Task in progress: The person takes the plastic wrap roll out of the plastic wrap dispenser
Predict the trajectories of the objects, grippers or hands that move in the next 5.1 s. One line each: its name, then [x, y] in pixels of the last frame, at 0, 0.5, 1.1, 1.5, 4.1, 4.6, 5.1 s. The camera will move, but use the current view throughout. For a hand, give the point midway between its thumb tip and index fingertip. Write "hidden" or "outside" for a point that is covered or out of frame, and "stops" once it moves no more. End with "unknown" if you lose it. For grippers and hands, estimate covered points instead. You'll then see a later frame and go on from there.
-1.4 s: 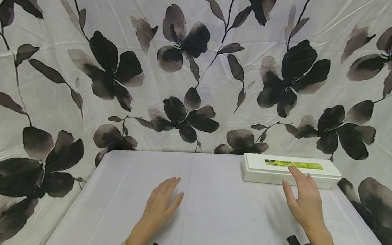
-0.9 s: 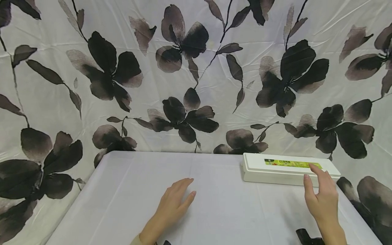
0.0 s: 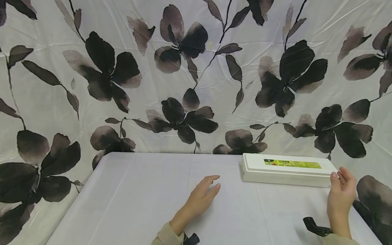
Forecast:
white plastic wrap dispenser base: [288, 178] [288, 178] [288, 178] [290, 178] [277, 181] [271, 184] [260, 187]
white dispenser lid with green label: [291, 165] [291, 165] [291, 165] [291, 165] [279, 167] [273, 169] [262, 172]
left hand: [214, 178] [227, 176] [235, 176] [239, 178] [225, 174] [219, 171] [207, 172]
right hand: [331, 170] [340, 176] [334, 177] [329, 174] [324, 177] [320, 178] [307, 177]

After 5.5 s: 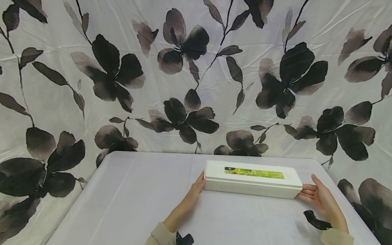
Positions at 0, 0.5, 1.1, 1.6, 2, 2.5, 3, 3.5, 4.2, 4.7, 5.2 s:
white plastic wrap dispenser base: [251, 189] [240, 191] [228, 194] [216, 197] [214, 200] [212, 203] [211, 207] [211, 208] [211, 207] [217, 205] [217, 205]
white dispenser lid with green label: [254, 174] [242, 177] [230, 179] [218, 182] [215, 185] [214, 188] [213, 192] [213, 192] [213, 191] [219, 190] [219, 189]
right hand: [296, 179] [283, 180] [272, 181] [261, 186] [257, 191] [256, 195] [260, 199] [254, 188] [245, 192] [249, 189] [242, 188]

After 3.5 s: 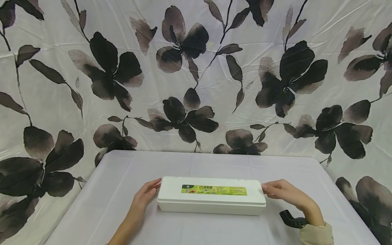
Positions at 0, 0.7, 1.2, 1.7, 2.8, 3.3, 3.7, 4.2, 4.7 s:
left hand: [154, 184] [167, 189] [172, 187] stops
right hand: [253, 187] [245, 190] [248, 188] [242, 186] [209, 186] [204, 189] stops

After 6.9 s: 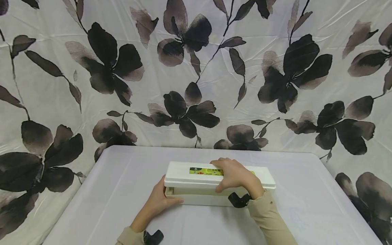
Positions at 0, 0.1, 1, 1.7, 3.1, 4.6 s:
white dispenser lid with green label: [220, 174] [221, 174] [237, 173] [256, 175] [303, 181] [337, 193]
right hand: [208, 175] [208, 175] [221, 173] [237, 173] [279, 174] [317, 182]

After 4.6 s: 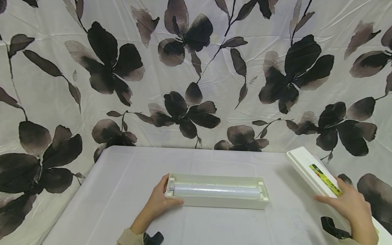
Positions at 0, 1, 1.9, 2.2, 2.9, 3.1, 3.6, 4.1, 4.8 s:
white dispenser lid with green label: [338, 195] [344, 202] [341, 206] stops
right hand: [318, 184] [328, 198] [326, 200] [329, 203] [329, 203] [331, 201] [331, 186] [317, 171] [280, 156]

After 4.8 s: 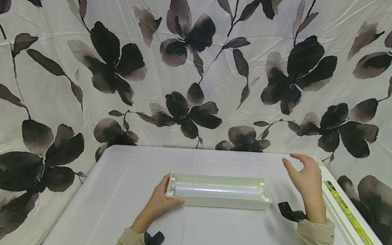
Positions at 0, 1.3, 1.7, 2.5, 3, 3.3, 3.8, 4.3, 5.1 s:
right hand: [282, 157] [227, 181] [225, 188] [226, 190] [226, 190] [227, 189] [227, 189] [227, 187] [229, 185]

